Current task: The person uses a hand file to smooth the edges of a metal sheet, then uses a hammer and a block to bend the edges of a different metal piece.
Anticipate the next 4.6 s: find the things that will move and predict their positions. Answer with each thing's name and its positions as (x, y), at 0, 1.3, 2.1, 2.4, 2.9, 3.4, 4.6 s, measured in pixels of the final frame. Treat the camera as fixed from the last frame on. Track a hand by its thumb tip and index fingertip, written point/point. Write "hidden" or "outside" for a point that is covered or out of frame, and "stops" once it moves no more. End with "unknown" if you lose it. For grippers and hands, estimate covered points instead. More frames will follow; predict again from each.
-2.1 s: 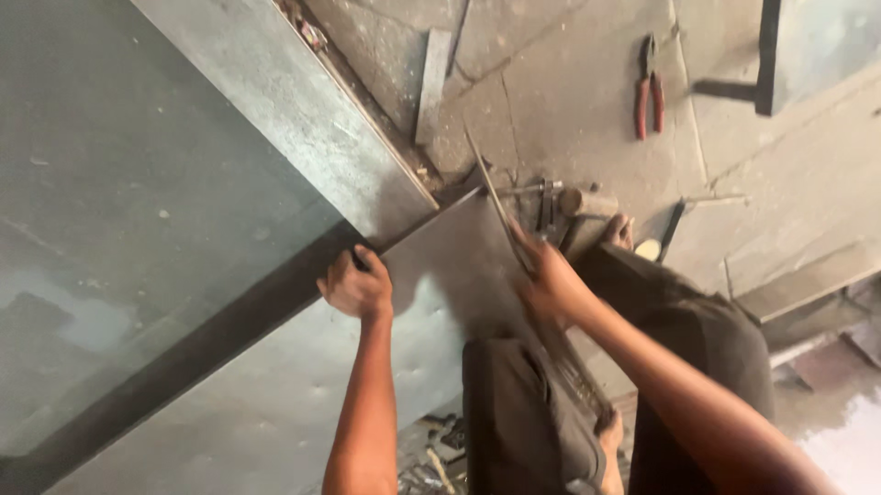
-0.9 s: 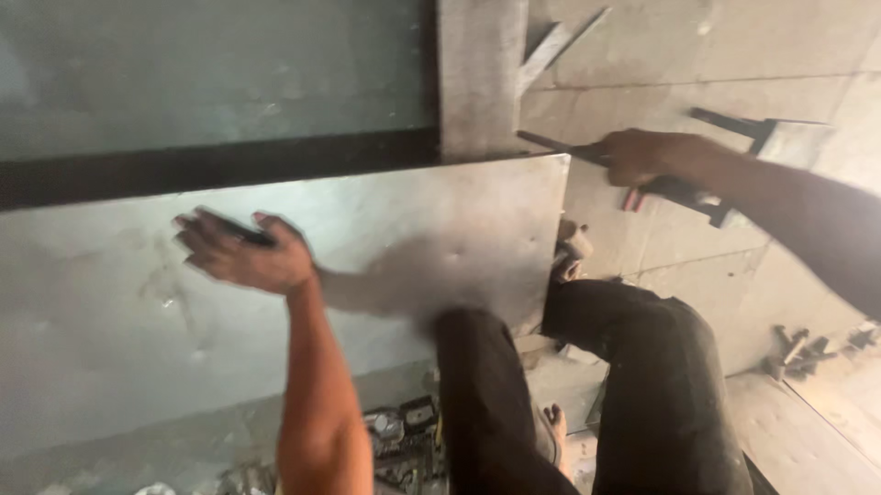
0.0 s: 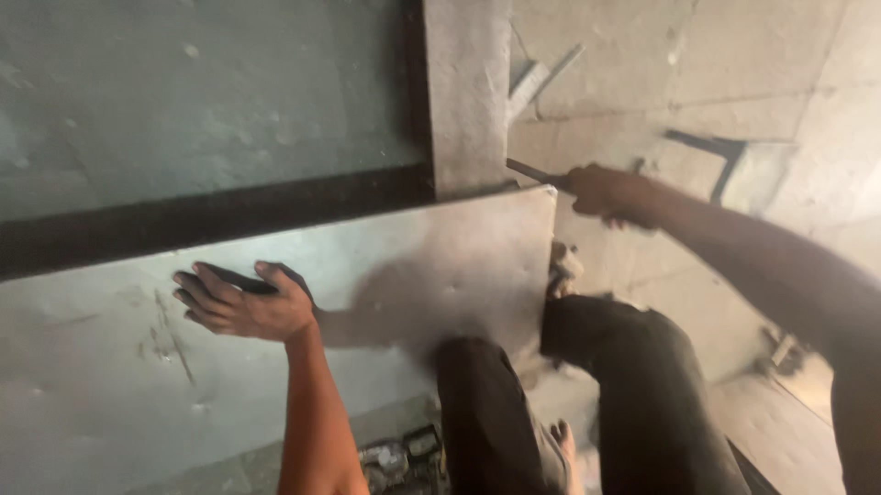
flat metal hand file: (571, 186) (543, 170) (557, 167) (546, 217) (630, 189) (624, 193) (632, 204)
right hand: (583, 207)/(559, 182) (549, 210)/(545, 157) (553, 197)/(565, 162) (565, 264)/(564, 229) (617, 194)/(601, 179) (608, 203)/(591, 191) (613, 212)/(591, 199)

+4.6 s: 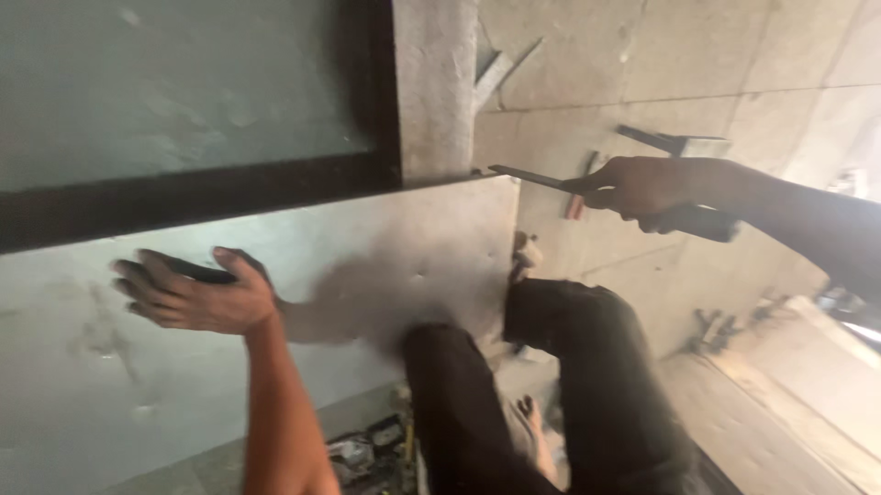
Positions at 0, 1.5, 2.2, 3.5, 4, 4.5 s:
flat metal hand file: (599, 194) (546, 180) (592, 242) (548, 207) (501, 204) (625, 309)
left hand: (209, 248)/(137, 252) (376, 179)/(336, 167) (370, 168)/(342, 181) (373, 168)/(350, 188) (374, 168)/(353, 180) (375, 178)/(350, 192)
right hand: (581, 201)/(560, 188) (540, 196)/(545, 173) (597, 249)/(576, 222) (525, 236)/(555, 213) (494, 245)/(499, 206) (608, 325)/(641, 310)

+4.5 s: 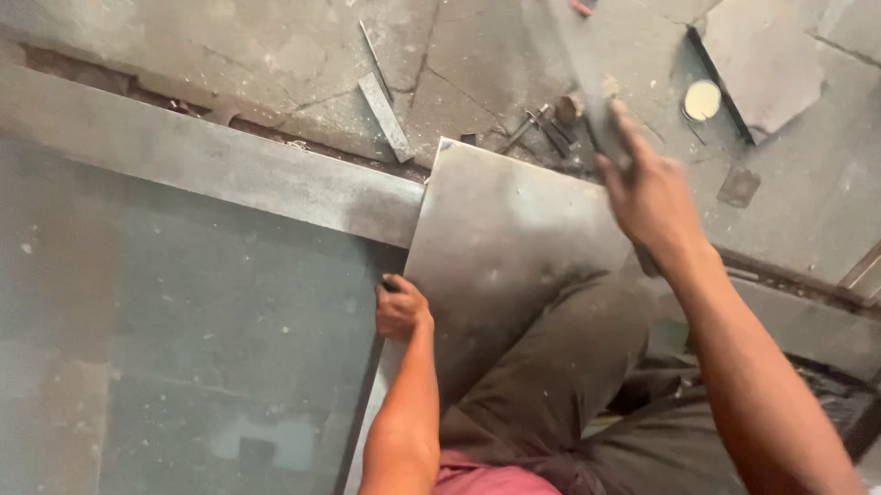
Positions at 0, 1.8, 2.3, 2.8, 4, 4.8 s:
flat metal hand file: (602, 131) (666, 214) (667, 211) (667, 194) (652, 282) (666, 171)
left hand: (386, 275)/(393, 292) (684, 155)/(672, 104) (690, 150)/(673, 101) (682, 134)/(664, 88) (665, 223)/(653, 170) (695, 106)/(667, 64)
right hand: (603, 166)/(622, 106) (657, 258)/(674, 234) (654, 254)/(671, 233) (660, 239)/(682, 213) (641, 318)/(659, 293) (652, 216)/(676, 190)

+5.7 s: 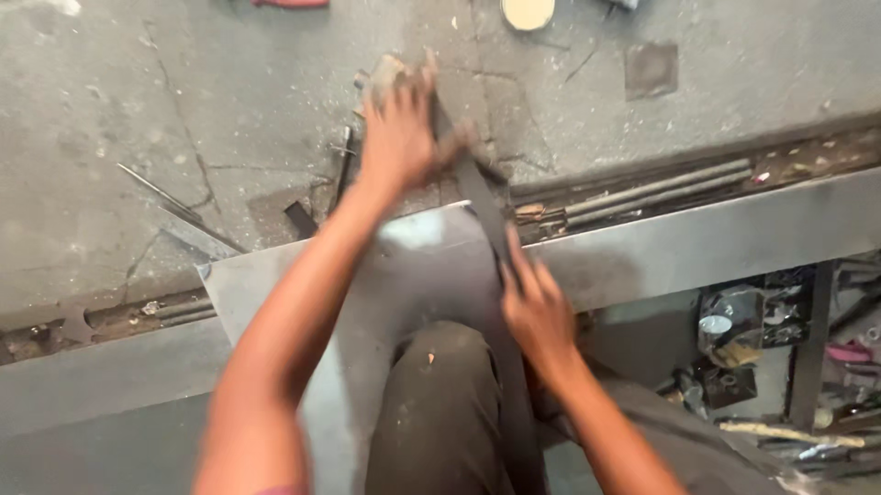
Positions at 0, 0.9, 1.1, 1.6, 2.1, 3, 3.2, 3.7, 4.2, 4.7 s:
flat metal hand file: (491, 220) (498, 318) (486, 245) (511, 197) (520, 207) (506, 197) (551, 240) (516, 310) (504, 295) (511, 315)
left hand: (475, 131)/(420, 62) (330, 196)/(297, 180) (328, 198)/(297, 183) (325, 198)/(302, 191) (483, 171)/(463, 184) (482, 145)/(465, 155) (485, 174)/(467, 178) (461, 199)/(439, 207) (461, 198)/(456, 169) (344, 205)/(325, 226)
right hand: (507, 273)/(513, 232) (481, 323)/(481, 261) (481, 301)/(493, 239) (508, 232)/(521, 166) (516, 230)/(477, 211) (499, 247)/(485, 224) (556, 264)/(497, 226) (549, 381)/(513, 303) (527, 353)/(506, 288) (488, 337)/(513, 271)

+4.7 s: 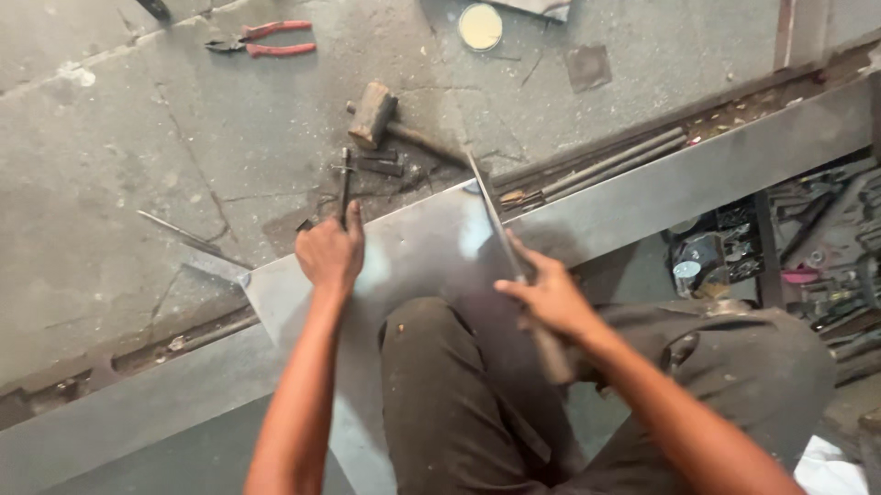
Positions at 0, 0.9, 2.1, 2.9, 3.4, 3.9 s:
flat metal hand file: (513, 264) (501, 231) (478, 170) (462, 208) (505, 155) outside
right hand: (499, 284)/(507, 230) (504, 269)/(514, 230) (500, 221)/(497, 189) (478, 254)/(471, 207) (504, 182)/(504, 155) outside

